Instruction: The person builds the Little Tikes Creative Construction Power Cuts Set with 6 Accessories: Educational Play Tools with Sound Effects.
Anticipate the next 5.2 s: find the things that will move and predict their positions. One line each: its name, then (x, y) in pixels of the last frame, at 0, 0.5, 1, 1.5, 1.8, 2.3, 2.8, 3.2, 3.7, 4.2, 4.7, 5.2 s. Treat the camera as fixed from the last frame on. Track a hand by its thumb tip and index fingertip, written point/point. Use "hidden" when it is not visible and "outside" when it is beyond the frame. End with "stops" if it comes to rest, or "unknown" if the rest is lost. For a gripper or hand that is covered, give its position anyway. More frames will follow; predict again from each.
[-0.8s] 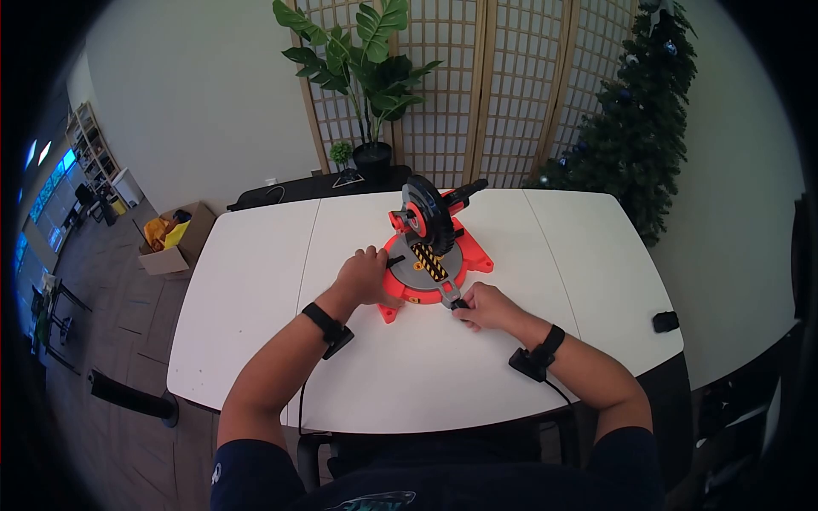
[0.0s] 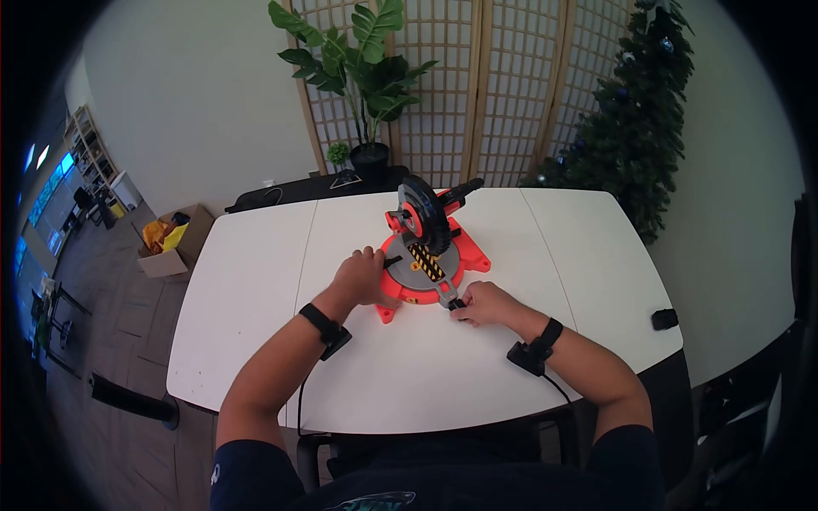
left hand: (394, 304)/(375, 255) (393, 304)/(376, 256) (393, 304)/(380, 255) (394, 304)/(380, 255) (393, 304)/(379, 256) (393, 304)/(378, 256) (393, 304)/(378, 256) (394, 305)/(378, 256) (391, 304)/(385, 256) (386, 307)/(391, 256) stops
right hand: (453, 314)/(468, 308) (452, 313)/(471, 310) (447, 321)/(479, 322) (449, 318)/(471, 311) (447, 323)/(472, 317) (449, 321)/(465, 319) (447, 321)/(465, 309) (449, 318)/(466, 295) (473, 288)/(483, 255) (487, 300)/(474, 245) (486, 302)/(473, 244) (472, 298)/(465, 248)

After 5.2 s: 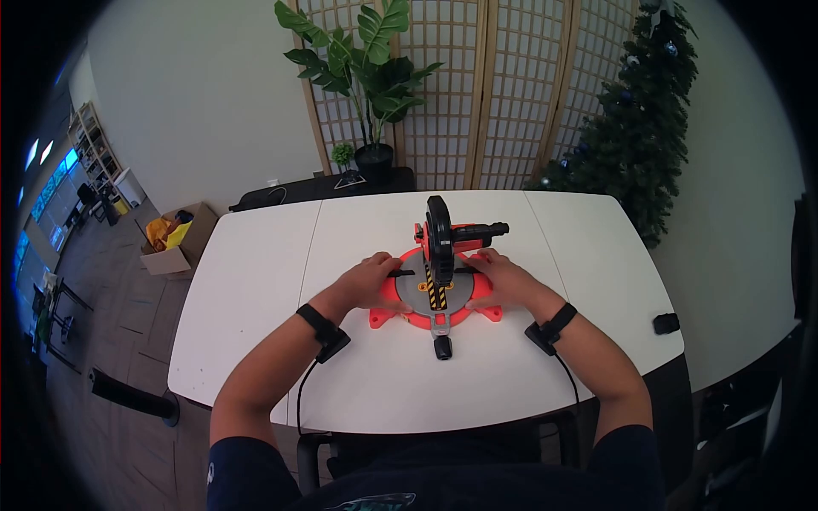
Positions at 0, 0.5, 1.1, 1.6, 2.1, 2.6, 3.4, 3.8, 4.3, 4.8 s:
black toy battery pack: (666, 323) (666, 323) (666, 323) (666, 323) (666, 323) (666, 323) (665, 325) (664, 305) (643, 268) (615, 229)
left hand: (404, 311)/(398, 261) (407, 311)/(398, 262) (405, 314)/(397, 260) (379, 294)/(373, 283) (298, 305)/(292, 292) (232, 323)/(224, 315) (204, 335)/(197, 329) (199, 334)/(191, 327) (193, 308)/(184, 298) (214, 284)/(202, 263)
right hand: (473, 308)/(467, 258) (469, 308)/(467, 262) (470, 310)/(469, 263) (499, 289)/(499, 275) (582, 282)/(583, 272) (657, 303)/(655, 295) (672, 337)/(672, 312) (664, 321)/(671, 299) (645, 288)/(648, 253) (621, 261)/(625, 207)

